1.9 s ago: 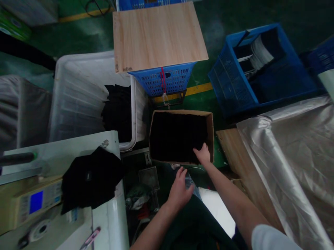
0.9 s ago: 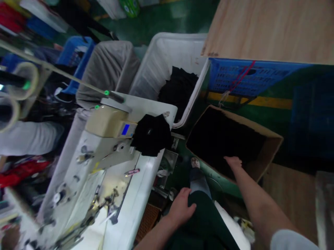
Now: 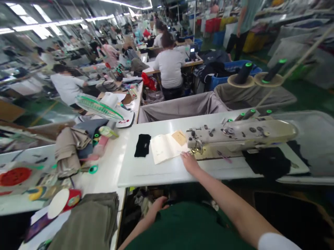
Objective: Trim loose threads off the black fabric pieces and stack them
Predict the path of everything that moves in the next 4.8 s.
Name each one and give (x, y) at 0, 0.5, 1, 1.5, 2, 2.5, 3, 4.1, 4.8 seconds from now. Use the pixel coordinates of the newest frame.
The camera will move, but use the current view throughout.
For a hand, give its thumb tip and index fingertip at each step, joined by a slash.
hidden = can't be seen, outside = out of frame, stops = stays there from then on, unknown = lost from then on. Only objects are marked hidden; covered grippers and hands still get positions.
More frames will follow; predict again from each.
white pen: hidden (178, 157) (168, 159) (166, 161) stops
left hand: (168, 205)/(171, 200) (165, 171)/(171, 160) (160, 172)/(161, 161) (159, 173)/(159, 162) (158, 174)/(158, 165) (158, 174)/(158, 167) (158, 174)/(156, 162) (158, 174)/(159, 161) (158, 174)/(159, 160)
right hand: (181, 160)/(181, 157) (178, 157)/(177, 157) (163, 159)/(165, 159) (161, 161)/(164, 162) (160, 161)/(162, 162) (160, 160)/(162, 161) (160, 159)/(163, 161) (159, 163)/(161, 164) (160, 162)/(162, 164)

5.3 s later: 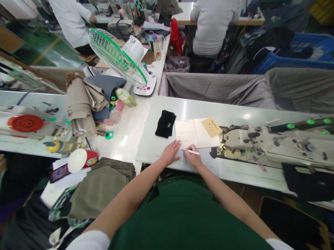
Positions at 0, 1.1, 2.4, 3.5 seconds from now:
white pen: (192, 151) (191, 152) (202, 153) (212, 172)
right hand: (186, 149)/(188, 151) (184, 149)/(186, 152) (196, 149)/(194, 148) (210, 166)/(209, 158)

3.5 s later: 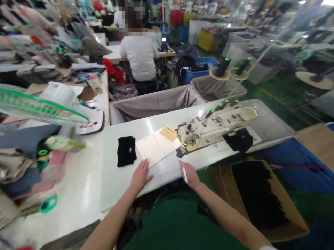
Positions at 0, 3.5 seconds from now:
white pen: (185, 174) (223, 180)
left hand: (151, 174)/(150, 162) (192, 173)/(199, 163)
right hand: (181, 169)/(178, 162) (219, 172)/(219, 169)

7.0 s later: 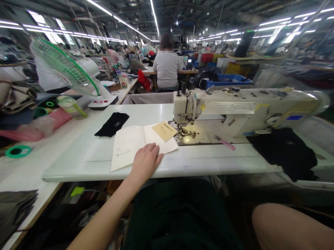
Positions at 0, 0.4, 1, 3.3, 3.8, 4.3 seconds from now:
white pen: hidden hidden (233, 170) (205, 151) stops
open notebook: (144, 144) (143, 150) (143, 150) hidden hidden (147, 138)
small yellow booklet: (165, 131) (166, 134) (168, 143) (199, 135) stops
left hand: (161, 154)/(160, 149) (169, 145)/(166, 140) (167, 148)/(166, 150) unknown

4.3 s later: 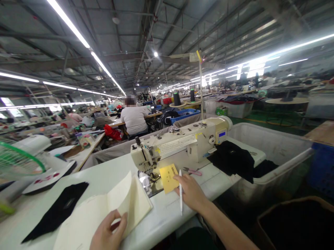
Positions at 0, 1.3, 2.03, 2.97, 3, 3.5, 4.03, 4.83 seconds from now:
white pen: (181, 191) (187, 196) (183, 194) stops
open notebook: (107, 212) (91, 238) (101, 232) (111, 211) stops
small yellow booklet: (170, 178) (170, 185) (170, 179) (171, 178) (171, 178) (172, 178) (175, 178) (177, 179)
left hand: (127, 211)/(124, 224) (142, 227)/(142, 220) (137, 231)/(134, 220) unknown
right hand: (179, 187)/(173, 179) (180, 195)/(179, 184) (179, 190)/(175, 182) stops

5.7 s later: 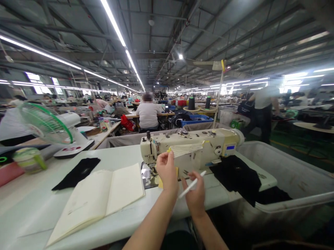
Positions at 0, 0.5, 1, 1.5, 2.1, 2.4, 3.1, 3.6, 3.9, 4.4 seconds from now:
white pen: (192, 185) (197, 185) (206, 186) (217, 186) (234, 191) (224, 198) (242, 219) (227, 217) (225, 220) (221, 218)
paper note with yellow tape: (186, 149) (214, 158) (198, 157) (191, 161) (192, 173) (189, 175) (216, 178) (186, 198) (177, 213) (187, 208)
left hand: (172, 151)/(170, 154) (219, 188)/(225, 180) (202, 146)/(202, 152) (204, 144)/(201, 147) (215, 150)/(214, 153) (210, 150)/(212, 157) (203, 172)/(202, 162) (192, 172)/(190, 183) (187, 190)/(181, 199) (188, 197)/(190, 200)

